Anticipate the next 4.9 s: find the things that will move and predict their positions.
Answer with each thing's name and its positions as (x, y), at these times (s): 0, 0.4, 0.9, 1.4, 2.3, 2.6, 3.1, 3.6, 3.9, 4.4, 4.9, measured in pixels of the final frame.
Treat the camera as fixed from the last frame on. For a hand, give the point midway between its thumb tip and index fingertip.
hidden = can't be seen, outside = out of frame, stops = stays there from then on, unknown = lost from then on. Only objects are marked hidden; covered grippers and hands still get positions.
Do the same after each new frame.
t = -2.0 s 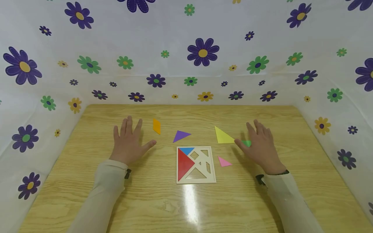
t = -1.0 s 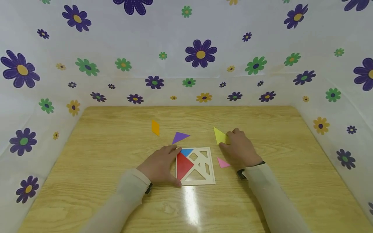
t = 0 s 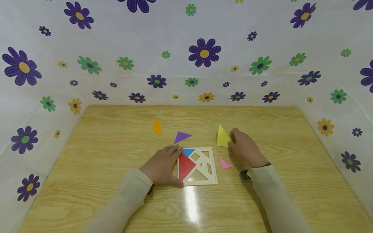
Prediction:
large yellow triangle tangram piece: (223, 138) (222, 136) (213, 140) (197, 166) (198, 161) (202, 156) (204, 158) (207, 175) (200, 176) (197, 174) (196, 175)
right hand: (230, 140) (228, 139) (220, 142) (204, 163) (202, 154) (208, 150) (208, 147) (195, 169) (190, 173) (200, 168) (202, 174)

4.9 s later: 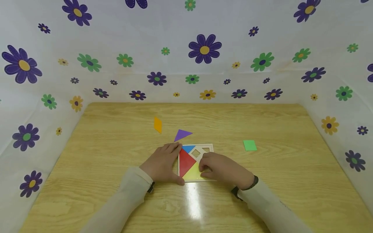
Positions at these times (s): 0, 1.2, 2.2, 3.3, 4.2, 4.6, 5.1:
orange parallelogram tangram piece: (158, 125) (158, 125) (158, 125) (158, 125) (158, 124) (161, 122) (177, 116)
right hand: (202, 172) (247, 144) (247, 144) (247, 145) (246, 143) (244, 140) (232, 138)

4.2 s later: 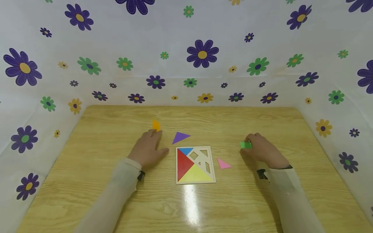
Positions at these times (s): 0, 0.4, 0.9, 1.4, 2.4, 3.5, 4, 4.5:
orange parallelogram tangram piece: (156, 126) (159, 124) (175, 119) (197, 125) (223, 139) (225, 146) stops
left hand: (168, 140) (168, 136) (183, 126) (201, 134) (187, 163) (183, 162) unknown
right hand: (243, 146) (241, 142) (230, 140) (225, 140) (225, 146) (226, 145) (228, 145) (227, 149)

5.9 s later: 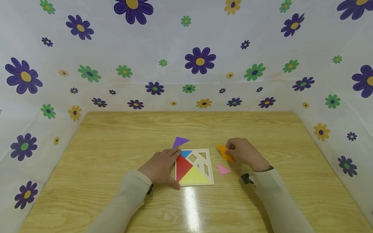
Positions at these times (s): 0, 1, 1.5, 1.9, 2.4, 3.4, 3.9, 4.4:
orange parallelogram tangram piece: (225, 153) (205, 164) (206, 167) stops
right hand: (226, 151) (208, 161) (211, 165) (211, 167) (210, 167) (231, 147) (235, 145) (241, 146)

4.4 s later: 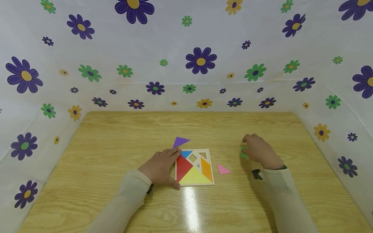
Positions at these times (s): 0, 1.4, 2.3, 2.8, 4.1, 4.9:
green square tangram piece: (244, 153) (244, 152) (245, 151) (244, 153) (229, 141) (209, 149)
right hand: (242, 146) (245, 152) (244, 152) (244, 151) (231, 140) (212, 148)

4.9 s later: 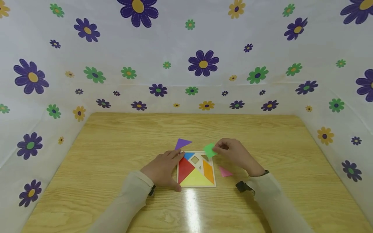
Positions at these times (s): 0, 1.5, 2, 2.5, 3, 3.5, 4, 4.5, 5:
green square tangram piece: (211, 150) (196, 160) stops
right hand: (214, 149) (201, 158) (200, 156) (215, 149) (222, 149) (223, 154) (223, 157) (224, 164) (224, 170)

